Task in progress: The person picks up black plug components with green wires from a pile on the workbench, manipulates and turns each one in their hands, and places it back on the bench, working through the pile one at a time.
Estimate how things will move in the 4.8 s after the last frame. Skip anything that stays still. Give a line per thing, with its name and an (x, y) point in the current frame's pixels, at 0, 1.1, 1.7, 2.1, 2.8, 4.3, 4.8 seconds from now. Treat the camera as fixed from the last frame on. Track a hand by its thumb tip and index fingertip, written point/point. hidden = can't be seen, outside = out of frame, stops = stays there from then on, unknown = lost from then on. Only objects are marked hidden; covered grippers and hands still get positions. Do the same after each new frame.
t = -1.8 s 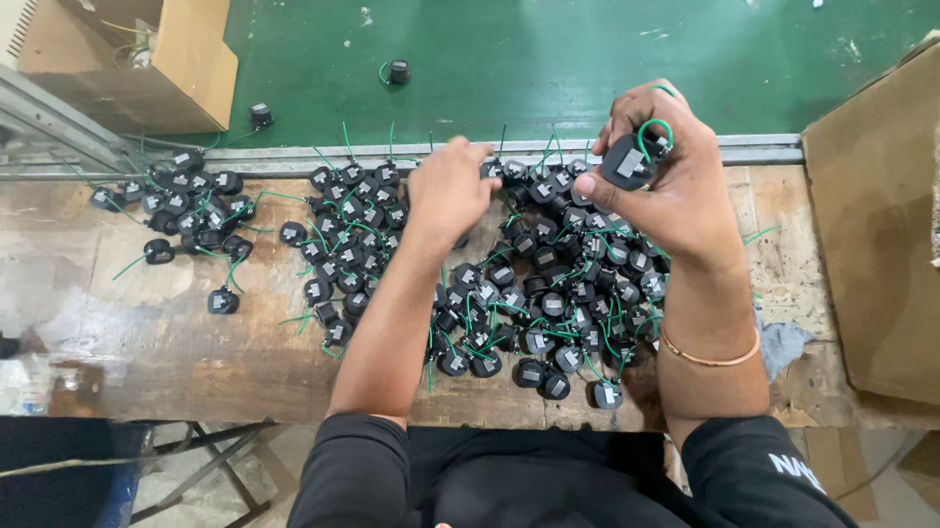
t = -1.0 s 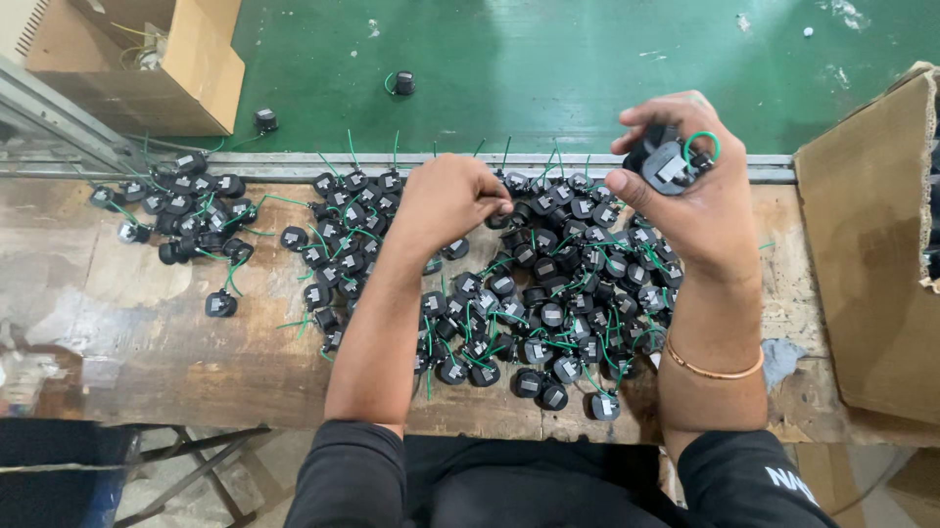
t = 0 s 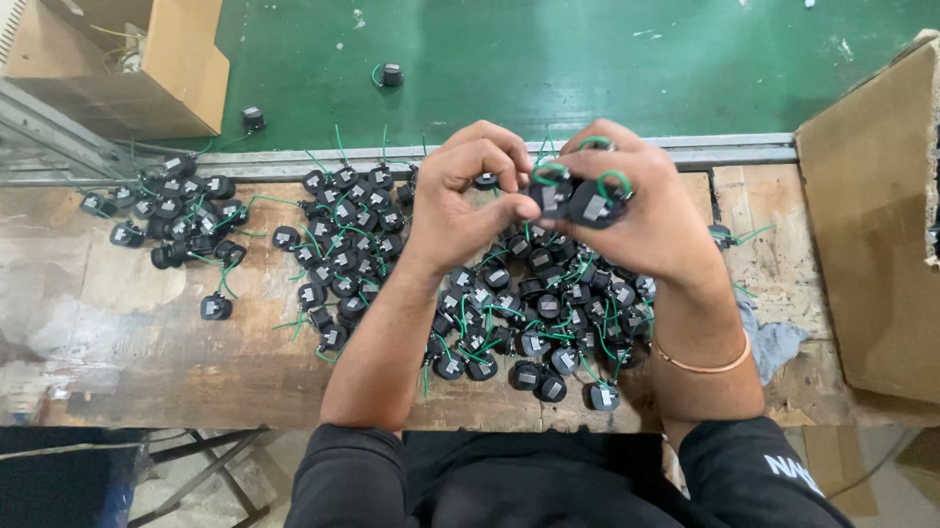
bunch of black plugs with green wires: (593, 202) (536, 185) (572, 170) (906, 79) hidden hidden hidden
black plug with green wire: (549, 195) (521, 167) (560, 152) hidden hidden hidden hidden
bunch of black plugs with green wires: hidden hidden hidden hidden (486, 191) (525, 213) (622, 146)
left hand: (537, 201)/(505, 191) (485, 154)/(469, 141) (516, 167)/(488, 132) (474, 138)/(455, 104) (489, 177)/(484, 167) (524, 199)/(493, 171) (476, 185)/(470, 180)
right hand: (547, 228)/(551, 175) (523, 210)/(508, 155) (538, 204)/(550, 134) outside/(939, 58) (890, 77)/outside (514, 218)/(534, 181) (595, 150)/(615, 103)

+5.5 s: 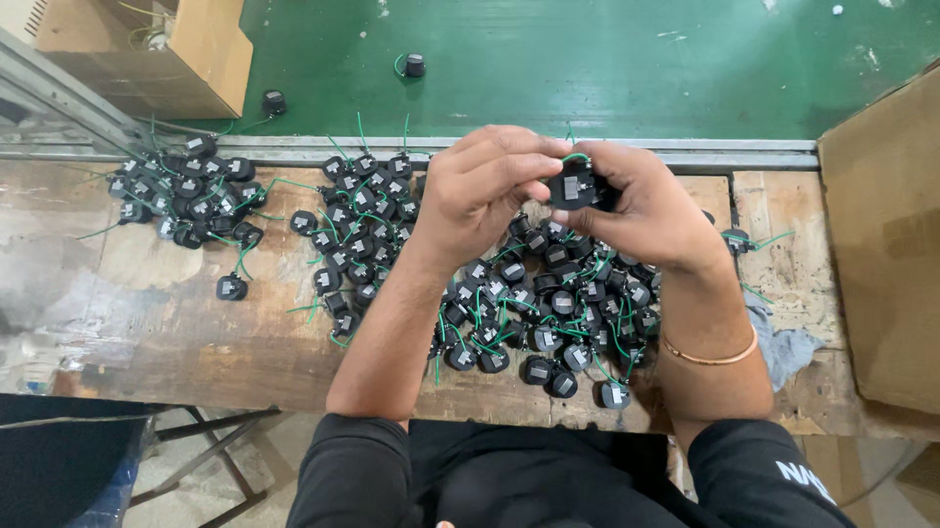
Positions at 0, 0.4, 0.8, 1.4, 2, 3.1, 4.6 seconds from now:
bunch of black plugs with green wires: (579, 185) (574, 205) (680, 143) (576, 216) (571, 200) (794, 139) (593, 196)
left hand: (553, 188)/(551, 166) (551, 198)/(519, 172) (503, 225)/(509, 213) (562, 184)/(550, 160) (569, 181)/(534, 162) (534, 232)/(529, 208) (554, 209)/(549, 181)
right hand: (555, 222)/(552, 188) (552, 230)/(555, 191) (639, 155)/(636, 102) (548, 265)/(537, 184) (555, 229)/(559, 170) (779, 145)/(815, 145) (543, 227)/(552, 174)

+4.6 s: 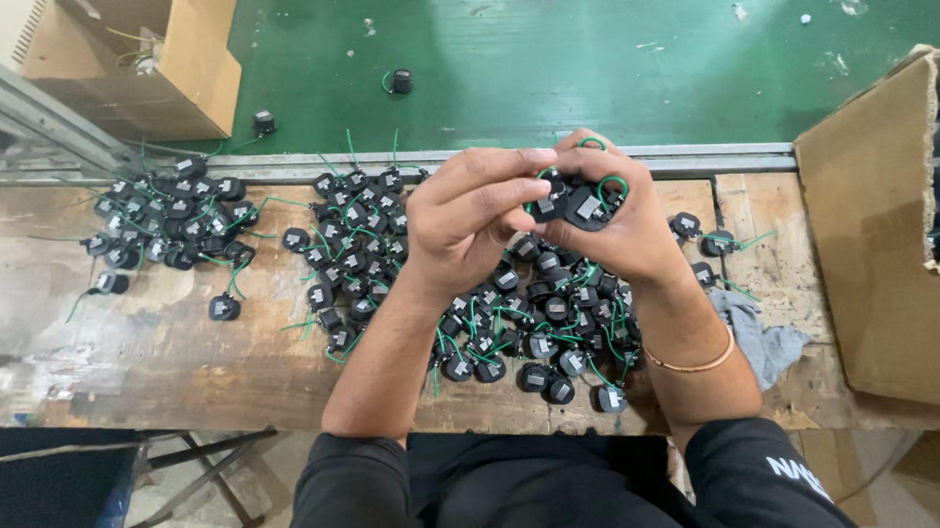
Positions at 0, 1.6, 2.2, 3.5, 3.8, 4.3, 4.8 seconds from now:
bunch of black plugs with green wires: hidden hidden hidden (649, 189) (653, 174) (569, 227) (571, 225)
left hand: (544, 216)/(539, 188) (540, 253)/(548, 237) (562, 197)/(569, 183) (539, 210)/(531, 183) (518, 208)/(510, 208) (562, 185)/(559, 171) (574, 194)/(539, 194)
right hand: (534, 234)/(541, 182) outside (781, 199)/(856, 126) (604, 207)/(624, 170) (625, 191)/(625, 120) (549, 261)/(539, 206) (551, 245)/(567, 204)

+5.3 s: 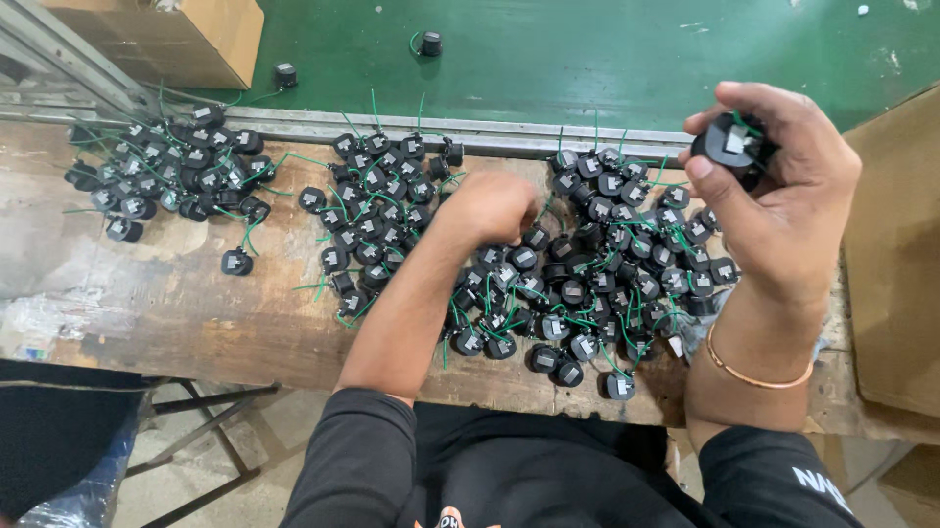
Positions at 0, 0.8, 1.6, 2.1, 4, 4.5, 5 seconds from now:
bunch of black plugs with green wires: (731, 147) (625, 181) (770, 117) (576, 221) hidden hidden hidden
left hand: (514, 236)/(520, 228) (586, 198)/(584, 175) (527, 225)/(537, 220) (557, 161)/(559, 146) (539, 154)/(519, 113) (444, 147)/(426, 99) (520, 198)/(536, 193)
right hand: (693, 159)/(725, 95) (588, 223)/(605, 159) (800, 123)/(794, 116) (540, 249)/(544, 183) unknown

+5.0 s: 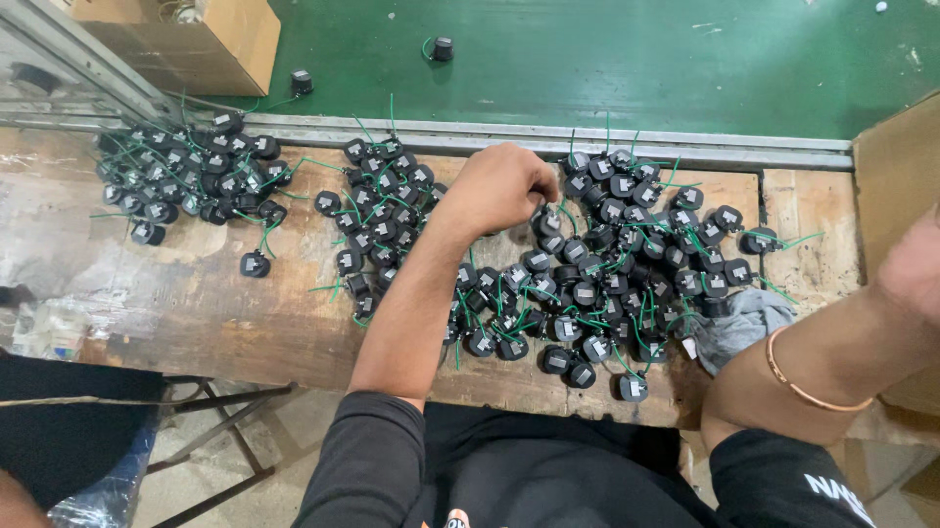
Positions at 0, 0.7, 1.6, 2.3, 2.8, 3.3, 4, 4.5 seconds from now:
bunch of black plugs with green wires: hidden (621, 238) (682, 179) (615, 206) (615, 246) (651, 334) (579, 348) (584, 362)
left hand: (531, 200)/(547, 195) (613, 208)/(628, 181) (419, 144)/(397, 101) (608, 177)/(610, 120) (625, 240)/(595, 224) (544, 304)/(542, 277) (587, 325)/(597, 312) (545, 327)/(524, 312)

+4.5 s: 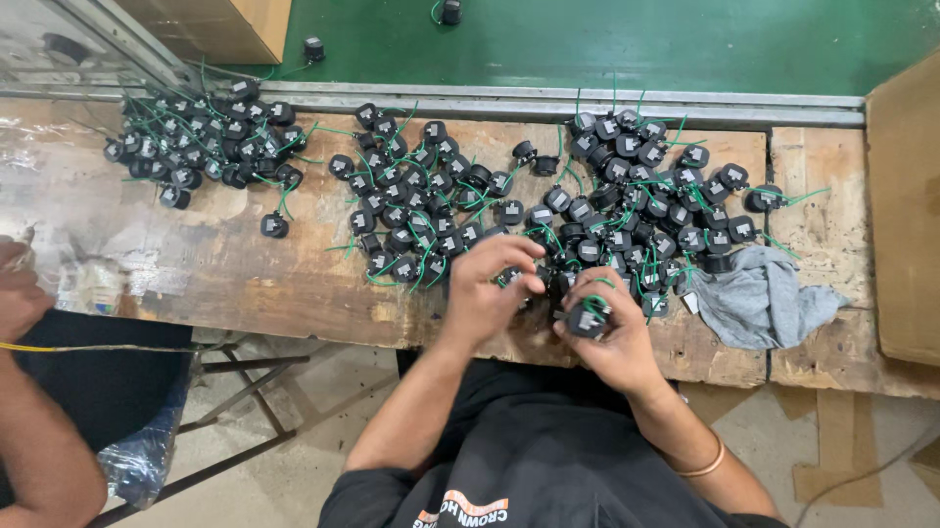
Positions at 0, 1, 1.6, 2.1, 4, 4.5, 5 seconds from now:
bunch of black plugs with green wires: (587, 317) (579, 290) (641, 268) (609, 281) hidden hidden hidden
black plug with green wire: hidden hidden hidden hidden (516, 305) (486, 258) (575, 305)
left hand: (549, 282)/(530, 269) (559, 260)/(534, 245) (521, 214)/(526, 196) (573, 274)/(550, 262) (520, 306)/(518, 269) (492, 253)/(504, 238) (555, 289)/(558, 279)
right hand: (560, 329)/(571, 310) (548, 298)/(563, 262) (629, 277)/(631, 242) (570, 294)/(592, 260) unknown

